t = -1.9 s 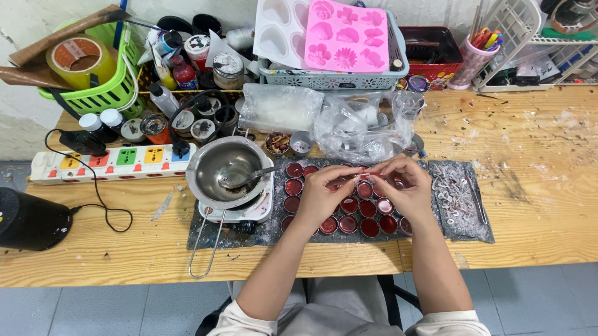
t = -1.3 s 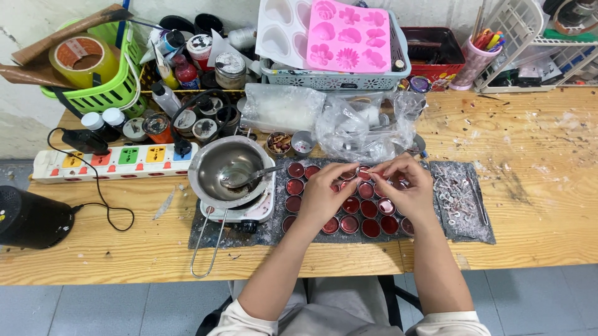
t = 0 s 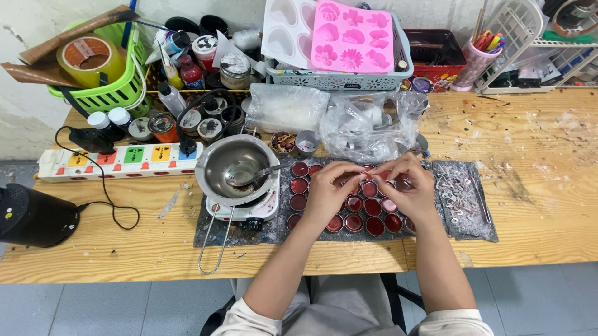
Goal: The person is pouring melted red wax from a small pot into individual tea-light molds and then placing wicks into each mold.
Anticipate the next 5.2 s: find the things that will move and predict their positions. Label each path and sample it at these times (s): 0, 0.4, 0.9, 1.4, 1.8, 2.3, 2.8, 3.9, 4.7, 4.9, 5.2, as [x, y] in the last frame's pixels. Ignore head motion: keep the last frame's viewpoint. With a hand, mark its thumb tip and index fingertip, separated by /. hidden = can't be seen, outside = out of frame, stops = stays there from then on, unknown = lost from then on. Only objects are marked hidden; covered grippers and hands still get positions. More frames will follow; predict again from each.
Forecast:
small white wick with metal base: [367, 173] [366, 172] [370, 172] [328, 184] [302, 178] [300, 171] [302, 164] stops
left hand: [363, 178]/[364, 168] [362, 179]/[363, 167] [370, 193]/[353, 162] [350, 227]/[334, 209] [333, 227]/[303, 201] [330, 225]/[301, 200] [332, 225]/[304, 198] [460, 243]/[448, 213] [461, 223]/[449, 193] stops
right hand: [375, 177]/[391, 178] [375, 174]/[391, 174] [377, 175]/[394, 177] [335, 190]/[343, 185] [309, 186]/[310, 181] [308, 186]/[306, 181] [317, 184]/[316, 176] [454, 199]/[456, 193] [463, 201]/[466, 194] [464, 200]/[466, 188] [464, 195]/[463, 187]

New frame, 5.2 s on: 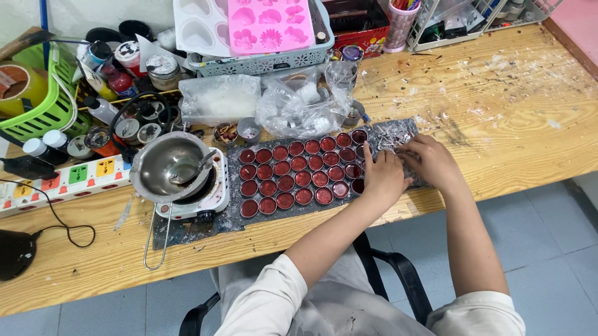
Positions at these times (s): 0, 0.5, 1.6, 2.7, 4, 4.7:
left hand: [408, 181]/[391, 159] [406, 175]/[391, 159] [301, 139]/[303, 128] [296, 140]/[295, 132] [299, 138]/[296, 134] [300, 145]/[298, 134]
right hand: [403, 157]/[401, 149] [402, 147]/[407, 144] [317, 139]/[315, 129] [316, 144]/[314, 134] [313, 146]/[315, 132] [309, 144]/[308, 138]

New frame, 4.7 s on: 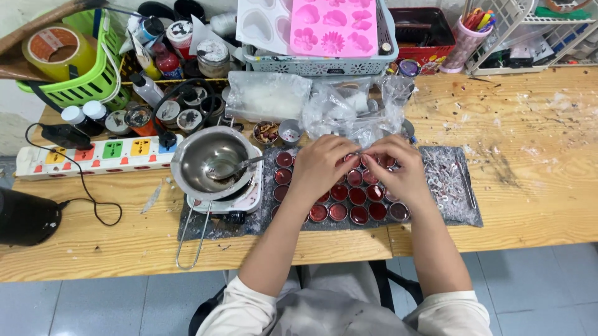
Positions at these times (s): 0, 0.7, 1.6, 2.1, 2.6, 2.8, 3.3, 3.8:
small white wick with metal base: [358, 153] [339, 168] [330, 174] [327, 172] [329, 172] [327, 174] [318, 178] [294, 190]
left hand: [357, 158]/[356, 146] [336, 177]/[334, 161] [332, 183]/[329, 166] [329, 179]/[324, 162] [328, 179]/[326, 167] [330, 182]/[320, 158] [326, 230]/[303, 202] [319, 234]/[288, 205]
right hand: [366, 158]/[367, 152] [345, 177]/[344, 168] [336, 184]/[332, 175] [332, 185]/[331, 176] [333, 185]/[331, 175] [333, 185]/[331, 176] [322, 187]/[319, 181] [302, 193]/[295, 188]

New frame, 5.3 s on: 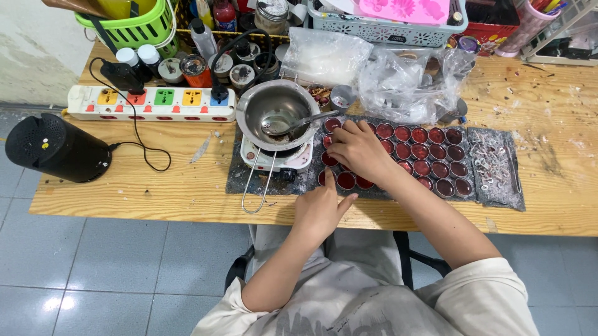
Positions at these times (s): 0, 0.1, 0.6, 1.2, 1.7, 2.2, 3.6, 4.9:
left hand: [356, 197]/[325, 170] [356, 196]/[325, 169] [357, 180]/[330, 150] [368, 175]/[338, 142] [481, 202]/[473, 172] [487, 196]/[482, 161] [494, 194]/[486, 159] [514, 175]/[499, 145]
right hand: [332, 157]/[332, 153] [334, 157]/[334, 151] [381, 153]/[380, 144] [478, 146]/[482, 140] [501, 172]/[505, 156] [494, 163]/[495, 156] [497, 163]/[505, 159] [519, 147]/[525, 142]

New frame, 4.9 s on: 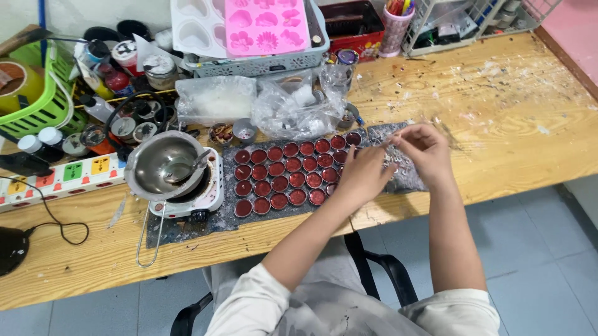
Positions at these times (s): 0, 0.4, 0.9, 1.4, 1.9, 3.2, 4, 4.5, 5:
small white wick with metal base: [390, 141] [323, 142] [301, 141] [306, 153] [308, 151] [304, 158] [303, 151] stops
left hand: [399, 166]/[385, 143] [319, 150]/[318, 137] [295, 147]/[295, 132] [297, 158]/[300, 142] [299, 157]/[302, 142] [295, 160]/[296, 149] [296, 158]/[294, 143] [297, 157]/[298, 148] [298, 158]/[294, 139]
right hand: [397, 142]/[399, 136] [331, 144]/[335, 140] [311, 143]/[310, 138] [314, 158]/[314, 151] [315, 154]/[317, 146] [313, 158]/[315, 151] [308, 154]/[313, 147] stops

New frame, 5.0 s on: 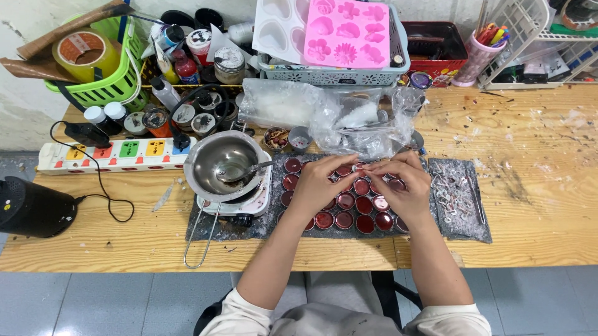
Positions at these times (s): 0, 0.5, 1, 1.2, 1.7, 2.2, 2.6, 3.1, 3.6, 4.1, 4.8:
small white wick with metal base: [361, 168] [359, 168] [352, 167] [352, 167] [340, 181] [293, 214] [288, 219] stops
left hand: [358, 176]/[357, 155] [353, 174]/[354, 163] [355, 173]/[352, 161] [354, 175]/[352, 158] [319, 191]/[320, 172] [282, 232]/[282, 210] [285, 235]/[283, 213] [287, 235]/[285, 213] [289, 234]/[289, 213] [372, 229]/[371, 206] [465, 231]/[449, 200]
right hand: [367, 173]/[374, 169] [366, 178]/[368, 172] [357, 174]/[366, 166] [358, 172]/[366, 166] [345, 186]/[359, 180] [297, 215]/[300, 209] [290, 217]/[294, 213] [287, 218]/[293, 214] [343, 202]/[359, 198] [465, 176]/[473, 172] [450, 189]/[451, 184]

